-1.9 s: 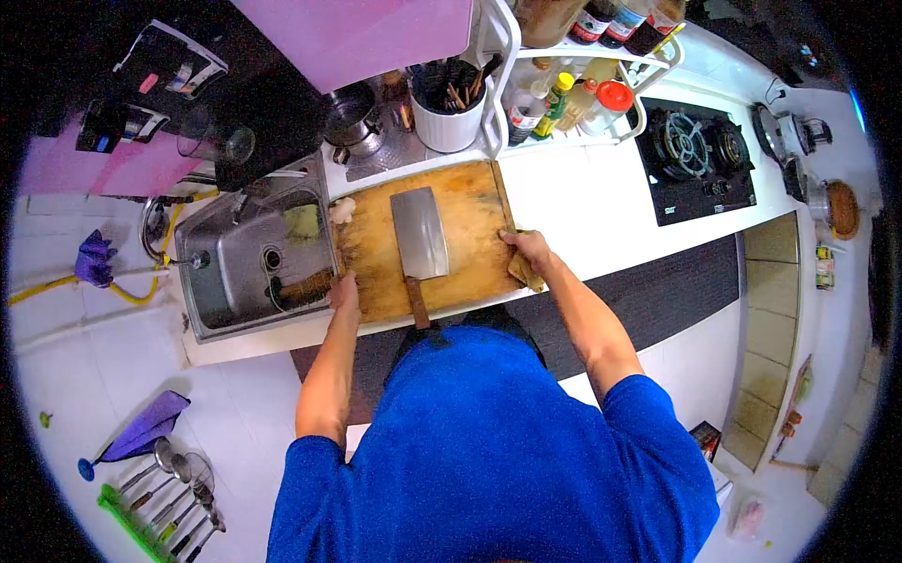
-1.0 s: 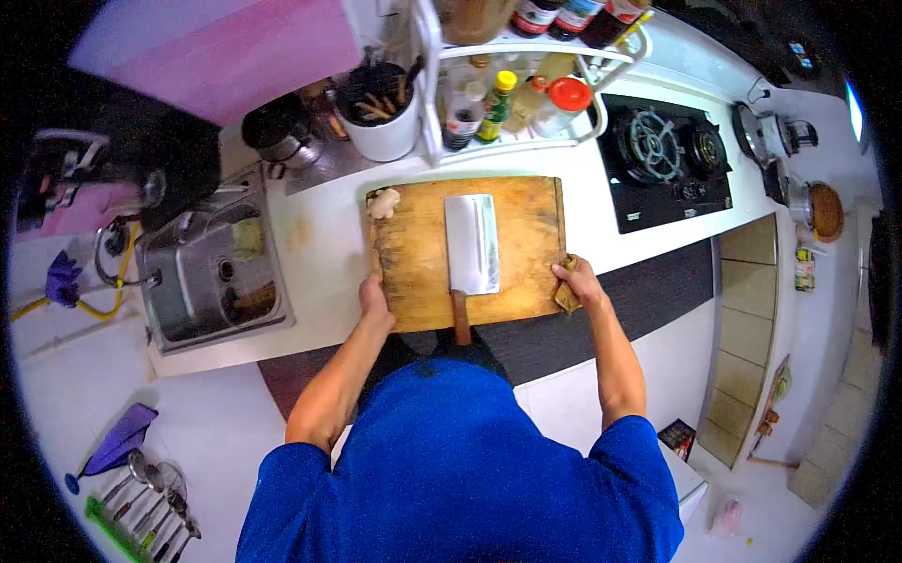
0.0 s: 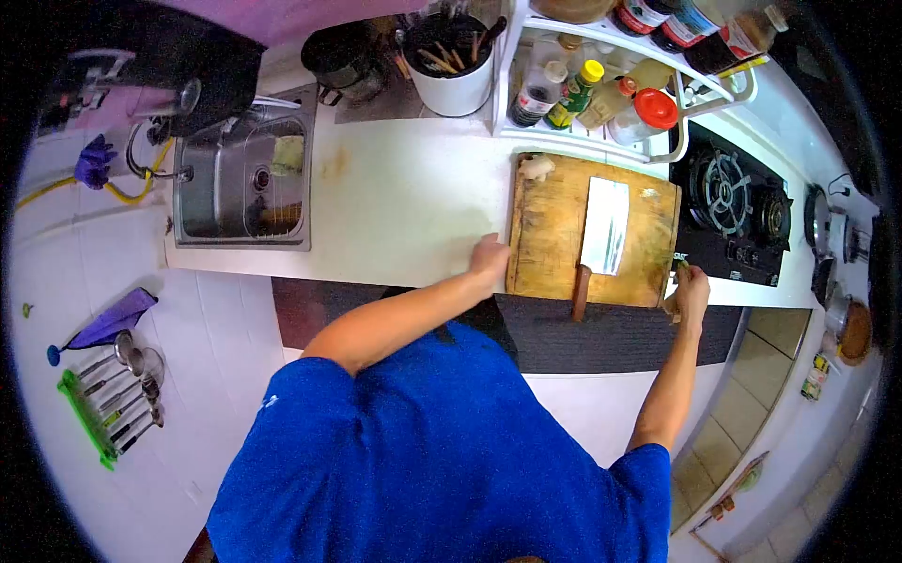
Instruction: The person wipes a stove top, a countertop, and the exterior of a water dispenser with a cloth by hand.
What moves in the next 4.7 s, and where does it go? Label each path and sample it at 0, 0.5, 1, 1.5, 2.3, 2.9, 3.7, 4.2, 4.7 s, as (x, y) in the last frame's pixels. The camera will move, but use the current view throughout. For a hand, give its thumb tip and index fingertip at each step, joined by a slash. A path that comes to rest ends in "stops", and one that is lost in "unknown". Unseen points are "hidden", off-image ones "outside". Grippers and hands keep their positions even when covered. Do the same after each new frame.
yellow-brown cleaning cloth: (674, 301) (467, 210) (353, 257) (372, 262) (304, 245) (363, 262) (332, 197) (326, 223) (319, 181)
left hand: (505, 242)/(498, 234) (305, 272)/(309, 263) (296, 258)/(304, 237) (344, 274)/(359, 249) (269, 311)/(262, 305) (290, 352)/(285, 348) (259, 250)/(259, 276) (271, 254)/(264, 280) (251, 250)/(253, 278)
right hand: (682, 269)/(687, 269) (499, 198)/(501, 185) (354, 206)/(359, 208) (379, 230)/(394, 222) (300, 274)/(304, 244) (366, 287)/(359, 259) (328, 197)/(334, 170) (330, 234)/(331, 206) (322, 191)/(321, 165)

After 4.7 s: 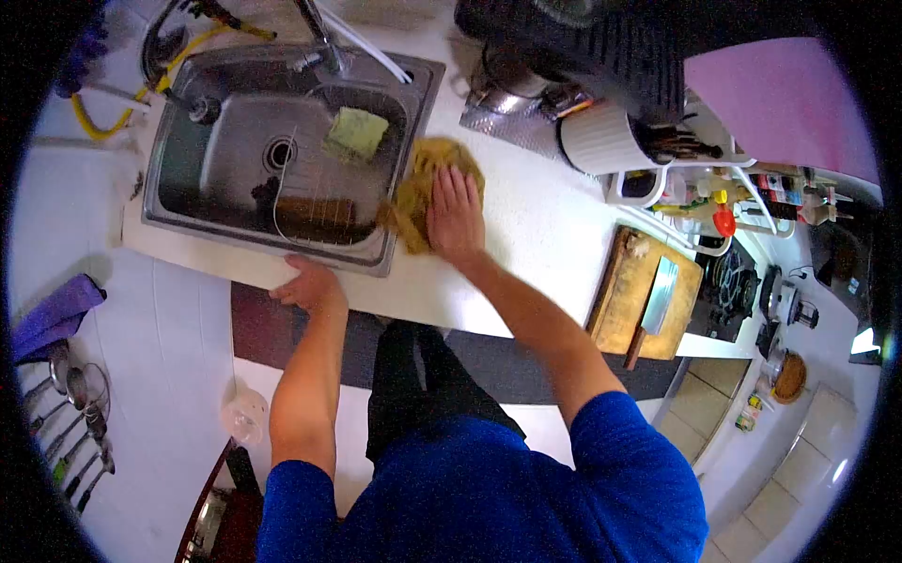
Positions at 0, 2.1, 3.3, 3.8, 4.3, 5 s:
yellow-brown cleaning cloth: (430, 191) (526, 237) (463, 248) (463, 263) (569, 271) (576, 268)
right hand: (432, 205)/(438, 172) (530, 243)/(543, 211) (454, 265)/(465, 227) (461, 269)/(471, 236) (560, 280)/(586, 260) (566, 277)/(591, 258)

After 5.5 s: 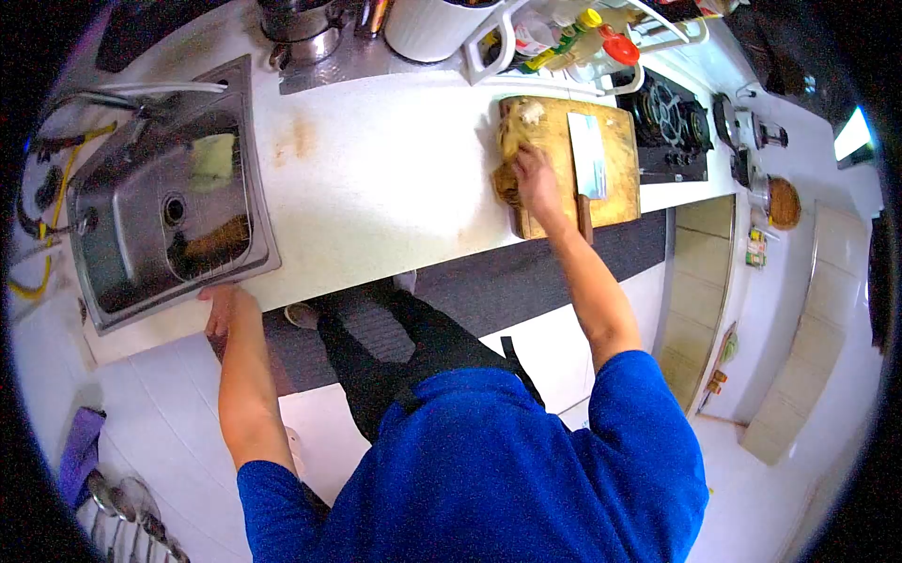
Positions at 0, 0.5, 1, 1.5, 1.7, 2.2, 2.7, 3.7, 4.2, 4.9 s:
yellow-brown cleaning cloth: (509, 163) (447, 208) (222, 307) (152, 340) (167, 337) (112, 352) (111, 317) (92, 321) (96, 320) (85, 355)
clear plastic bag: hidden hidden (81, 309) (81, 309) (81, 309) (81, 309) (81, 309) (69, 374) (91, 386) (102, 417)
left hand: (200, 287)/(206, 331) (201, 293)/(207, 335) (239, 365)/(226, 363) (274, 488)/(276, 486) (289, 484)/(295, 480) (193, 469)/(196, 463) (153, 432)/(154, 428) (72, 374)/(69, 369) (85, 393)/(88, 380) (100, 429)/(99, 420)
right hand: (522, 168)/(521, 155) (452, 238)/(451, 230) (239, 335)/(226, 335) (176, 348)/(159, 347) (186, 345)/(165, 347) (131, 359)/(122, 358) (119, 326)/(109, 316) (103, 341)/(93, 330) (104, 329)/(93, 322) (93, 361)/(89, 361)

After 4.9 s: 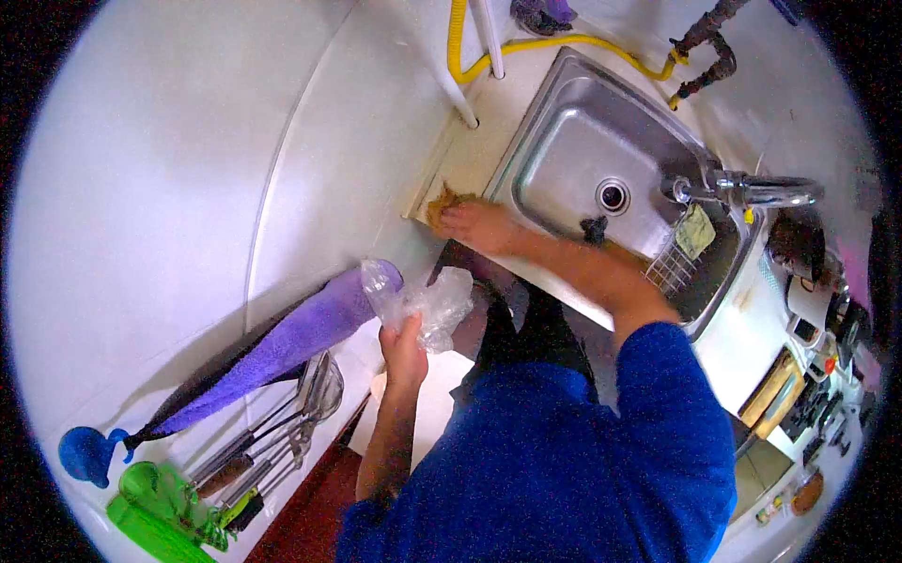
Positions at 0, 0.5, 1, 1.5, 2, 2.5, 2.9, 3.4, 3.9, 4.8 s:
yellow-brown cleaning cloth: (447, 210) (451, 235) (490, 159) (541, 71) (541, 71) (543, 70) (543, 70) (543, 70) (544, 77) (544, 86)
clear plastic bag: (423, 300) (424, 312) (431, 267) (439, 129) (446, 137) (450, 131) (455, 137) (466, 134) (459, 153) (459, 153)
left hand: (417, 314)/(410, 297) (413, 324)/(409, 306) (427, 275)/(415, 261) (453, 127)/(431, 125) (438, 152)/(417, 133) (465, 116)/(452, 103) (463, 117)/(458, 109) (473, 114)/(462, 89) (458, 214)/(445, 189) (401, 408)/(402, 400)
right hand: (463, 232)/(445, 220) (450, 255)/(442, 238) (498, 181)/(501, 153) (547, 78)/(556, 58) (545, 79)/(554, 62) (545, 79)/(553, 62) (546, 79)/(552, 63) (544, 78)/(551, 64) (537, 95)/(552, 77) (542, 104)/(559, 79)

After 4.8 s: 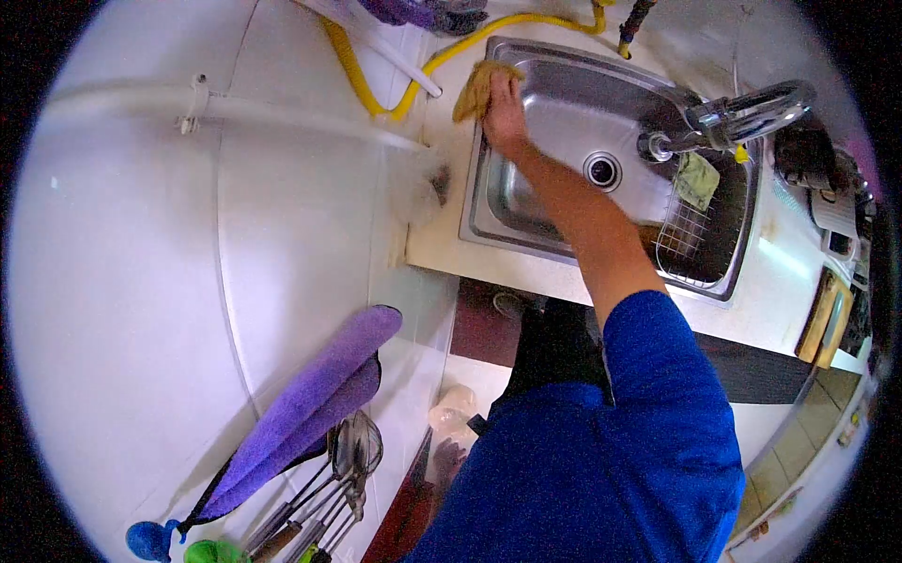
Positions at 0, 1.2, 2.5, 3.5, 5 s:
yellow-brown cleaning cloth: (483, 87) (553, 263) (467, 179) (499, 211) (495, 38)
left hand: (450, 441)/(451, 433) (439, 416)/(436, 408) (484, 444)/(479, 438) (495, 443)/(492, 436) (468, 404)/(463, 391)
right hand: (488, 106)/(495, 74) (576, 281)/(552, 256) (470, 191)/(470, 158) (503, 220)/(500, 208) (493, 53)/(489, 35)

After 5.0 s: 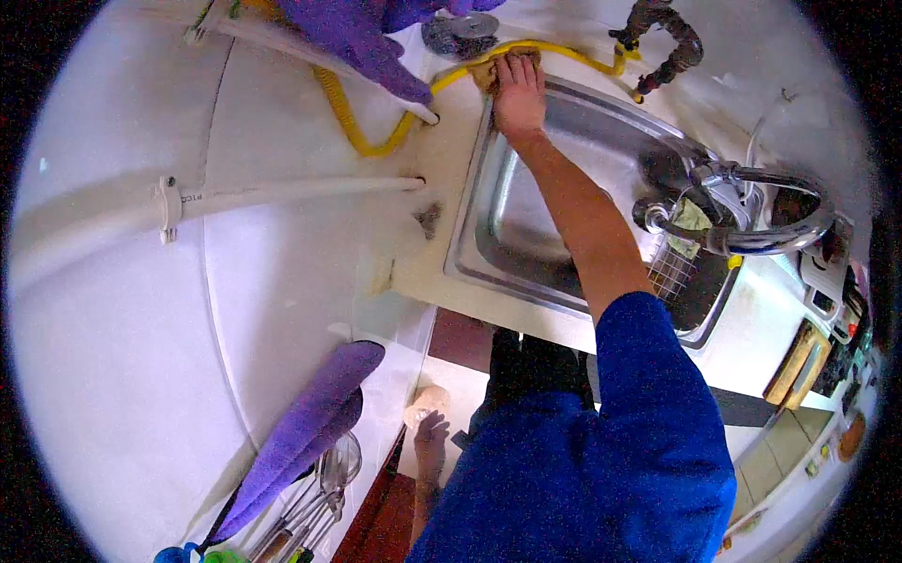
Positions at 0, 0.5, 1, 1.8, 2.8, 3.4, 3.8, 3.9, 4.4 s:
yellow-brown cleaning cloth: (502, 68) (489, 75) (580, 85) (618, 104) (679, 127) (669, 129) (658, 189) (630, 235) (627, 391)
left hand: (442, 426)/(438, 413) (437, 418)/(433, 404) (445, 436)/(441, 425) (449, 407)/(445, 393) (453, 399)/(449, 386) (449, 403)/(447, 389) (449, 416)/(448, 402) (449, 418)/(449, 404) (462, 405)/(463, 389)
right hand: (497, 84)/(495, 63) (501, 89)/(488, 71) (575, 92)/(587, 78) (632, 130)/(633, 104) (664, 136)/(688, 123) (662, 156)/(674, 135) (657, 197)/(662, 178) (643, 245)/(649, 221) (654, 378)/(636, 369)

